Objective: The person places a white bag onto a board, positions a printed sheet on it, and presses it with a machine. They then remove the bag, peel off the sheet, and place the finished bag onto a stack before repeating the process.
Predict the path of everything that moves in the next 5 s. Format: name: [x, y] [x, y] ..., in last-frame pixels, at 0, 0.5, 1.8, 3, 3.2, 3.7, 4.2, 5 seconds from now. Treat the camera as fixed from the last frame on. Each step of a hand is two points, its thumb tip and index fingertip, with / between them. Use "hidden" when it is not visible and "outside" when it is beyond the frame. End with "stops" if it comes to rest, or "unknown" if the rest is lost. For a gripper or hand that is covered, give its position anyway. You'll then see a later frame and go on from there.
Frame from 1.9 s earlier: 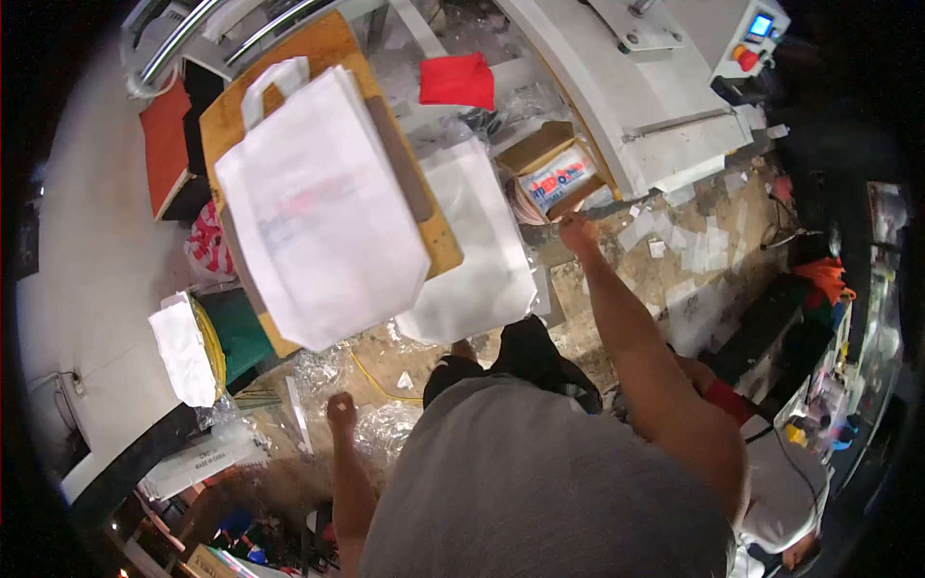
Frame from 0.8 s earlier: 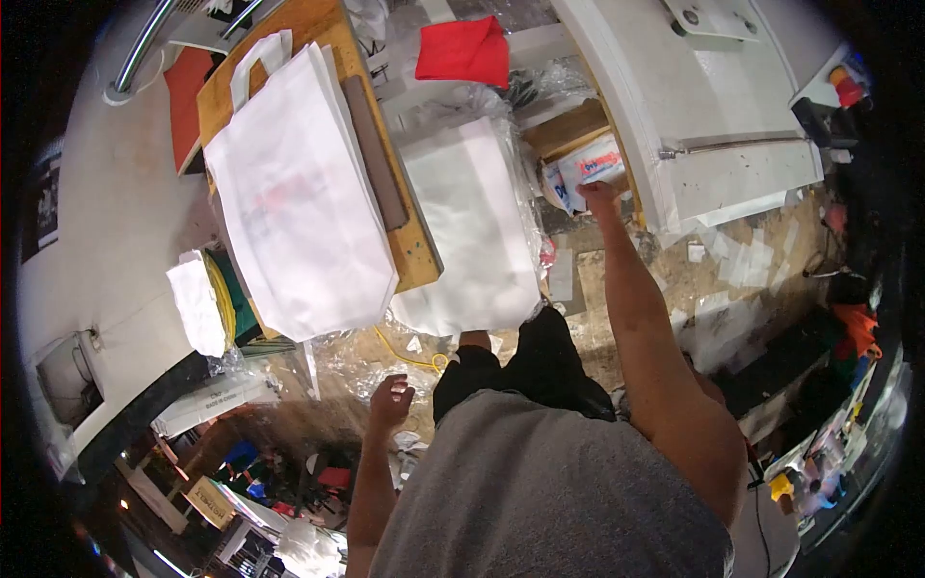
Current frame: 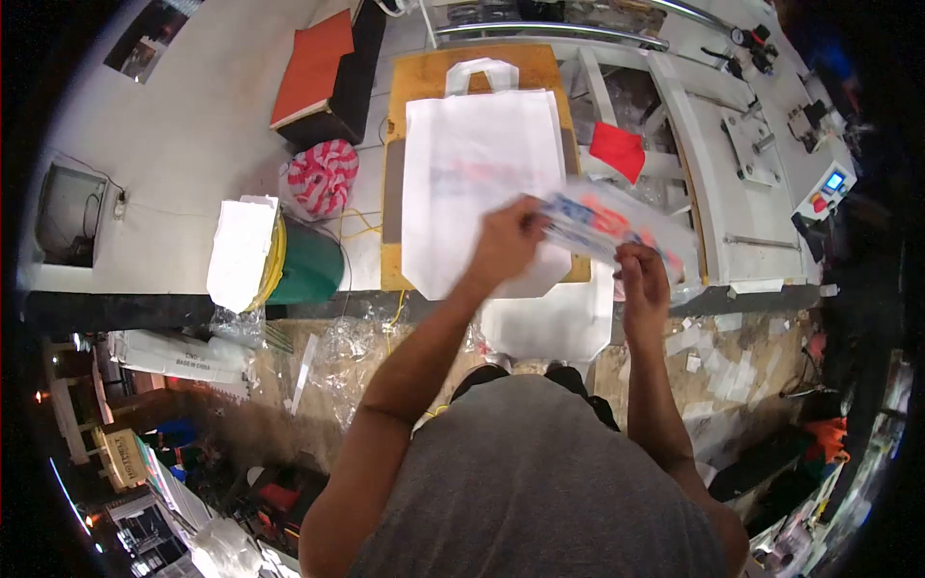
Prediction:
printed logo transfer sheet: [607, 227] [477, 179] [479, 176] [494, 180] stops
left hand: [542, 219]/[542, 208] [418, 185]/[408, 169] [429, 209]/[424, 186] [522, 273]/[532, 262] [536, 278]/[546, 267] [547, 277]/[555, 270] [518, 276]/[527, 266] [516, 275]/[520, 254]
right hand: [625, 257]/[624, 246] [528, 204]/[534, 187] [529, 204]/[534, 184] [649, 446]/[650, 448] [631, 479]/[630, 480] [617, 483]/[614, 482] [647, 446]/[648, 448] [810, 240]/[827, 233]

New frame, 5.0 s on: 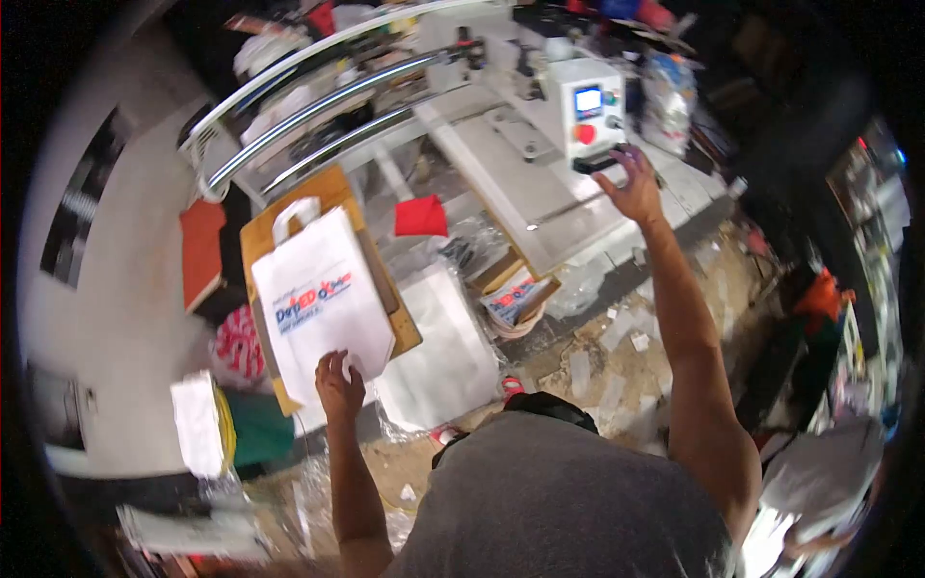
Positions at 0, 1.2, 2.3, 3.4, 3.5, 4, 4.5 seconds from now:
sliding heat press head: [546, 133] [499, 146] [306, 247] [281, 306] stops
white tote bag: [437, 351] [437, 351] [437, 351] [435, 363] [437, 362] [575, 412] [734, 98]
left hand: [350, 365]/[343, 348] [332, 390]/[325, 381] [309, 451]/[307, 447] [509, 526]/[507, 527] [515, 524]/[512, 527] [511, 466]/[490, 458] [725, 73]/[765, 57]
right hand: [596, 171]/[612, 148] [530, 191]/[546, 178] [319, 334]/[298, 309] [466, 334]/[473, 332] [468, 333]/[474, 335] [594, 341]/[581, 335] [780, 62]/[780, 46]

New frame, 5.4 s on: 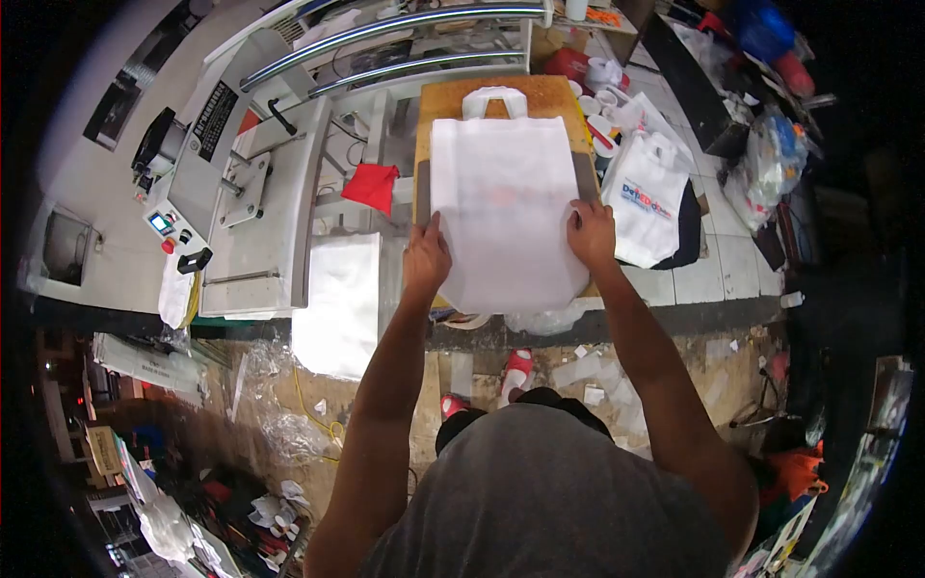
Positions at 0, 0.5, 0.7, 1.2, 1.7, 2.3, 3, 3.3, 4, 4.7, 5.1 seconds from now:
printed logo transfer sheet: [441, 297] [441, 297] [441, 297] [450, 291] [450, 294] [449, 296] [468, 352] [521, 258] [503, 193] stops
left hand: [440, 235]/[437, 213] [388, 382]/[386, 376] [393, 424]/[394, 420] [379, 427]/[381, 424] [409, 395]/[410, 390] [419, 394]/[420, 389] [451, 355]/[453, 348] [455, 224]/[460, 221] [451, 203]/[444, 187] [448, 211]/[447, 194] [427, 214]/[422, 199]
right hand: [575, 213]/[575, 199] [526, 341]/[531, 341] [450, 318]/[457, 318] [424, 301]/[434, 297] [460, 294]/[467, 295] [451, 296]/[457, 292] [469, 378]/[475, 370] [632, 283]/[631, 279] [558, 207]/[558, 194] [557, 204]/[557, 191] [573, 201]/[575, 190]

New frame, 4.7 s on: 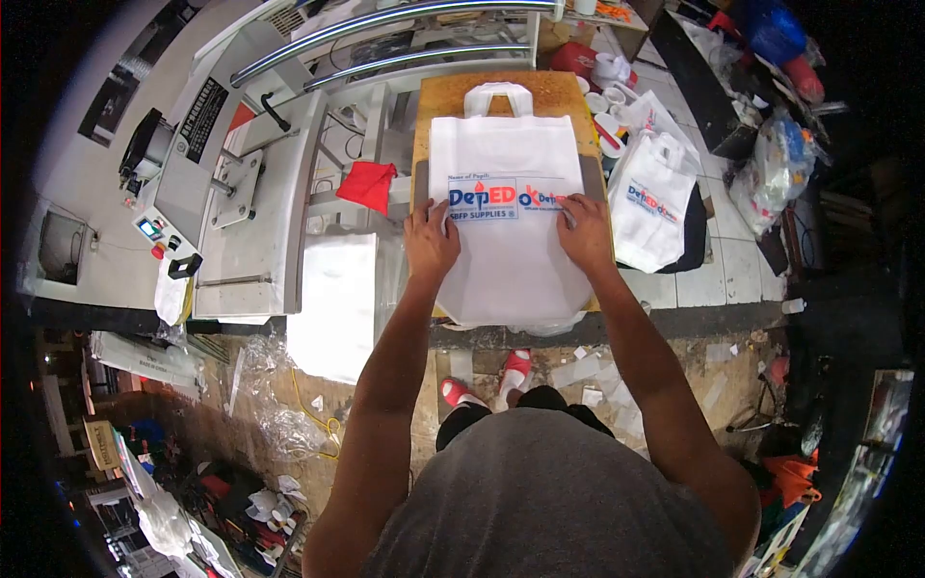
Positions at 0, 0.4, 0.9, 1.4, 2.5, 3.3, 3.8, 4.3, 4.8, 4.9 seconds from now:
sliding heat press head: [224, 199] [224, 199] [224, 199] [221, 209] [214, 211] [210, 213] [220, 202] [253, 188] [331, 175] [346, 170]
left hand: [447, 217]/[446, 198] [424, 220]/[419, 204] [191, 298]/[186, 291] [191, 274]/[182, 266] [191, 273]/[179, 268] [194, 272]/[183, 267] [204, 270]/[192, 259] [246, 262]/[231, 249] [338, 265]/[325, 238] [359, 273]/[347, 237]
right hand: [563, 212]/[563, 198] [580, 210]/[582, 197] [607, 269]/[610, 262] [548, 283]/[552, 273] [552, 282]/[556, 271] [552, 282]/[557, 272] [550, 285]/[556, 274] [544, 290]/[552, 276] [554, 276]/[561, 267] [544, 268]/[549, 259]

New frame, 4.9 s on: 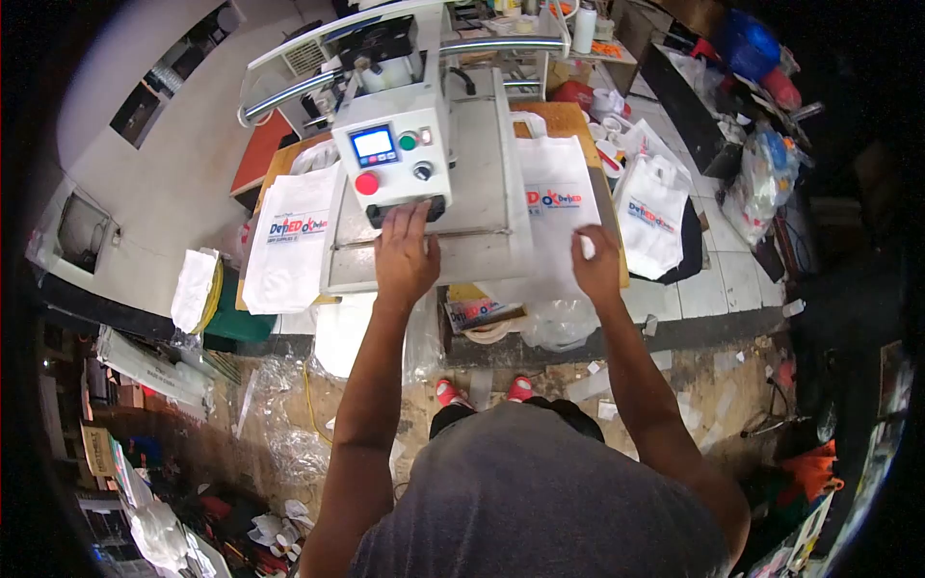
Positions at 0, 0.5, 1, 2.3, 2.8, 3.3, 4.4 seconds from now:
sliding heat press head: [412, 162] [499, 156] [540, 160] [547, 164] stops
white tote bag: [347, 332] [347, 332] [347, 332] [352, 328] [335, 344] [325, 368] [257, 317]
left hand: [430, 233]/[425, 201] [365, 302]/[368, 297] [330, 331]/[313, 322] [311, 322]/[307, 323] [301, 343]/[300, 342] [306, 364]/[308, 357] [201, 310]/[196, 277]
right hand: [573, 238]/[577, 231] [462, 212]/[477, 200] [502, 197]/[519, 201] [459, 428]/[475, 418] unknown

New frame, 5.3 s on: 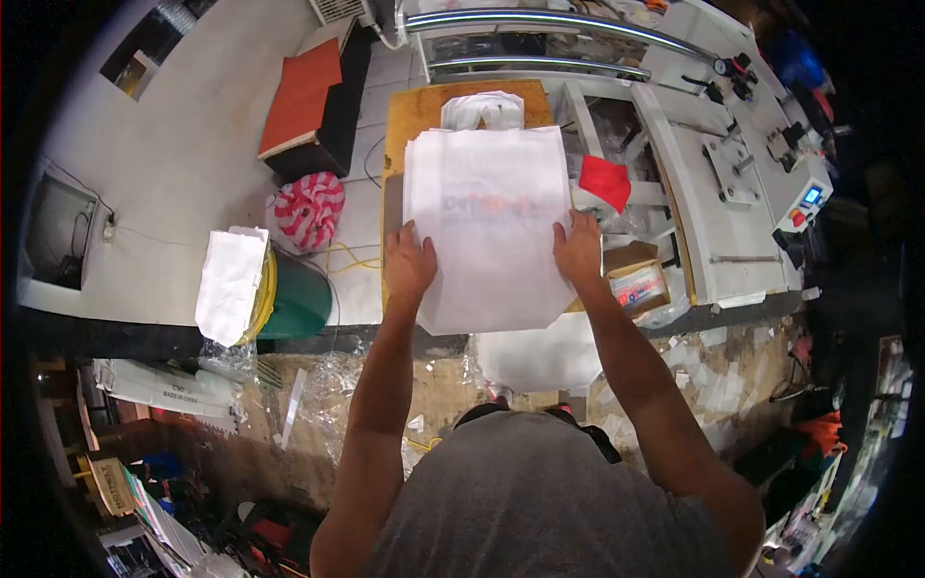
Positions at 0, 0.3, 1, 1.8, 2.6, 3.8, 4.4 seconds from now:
printed logo transfer sheet: [637, 288] [637, 288] [637, 288] [629, 289] [631, 276] [483, 207] [482, 207]
left hand: [426, 236]/[413, 216] [425, 238]/[409, 226] [398, 251]/[388, 238] [490, 452]/[479, 451] [598, 268]/[595, 261] [438, 246]/[433, 226] [436, 246]/[430, 226]
right hand: [554, 223]/[569, 205] [550, 216]/[566, 200] [578, 216]/[595, 201] [614, 304]/[617, 303] [666, 288]/[649, 285] [533, 241]/[535, 221] [532, 241]/[536, 221]

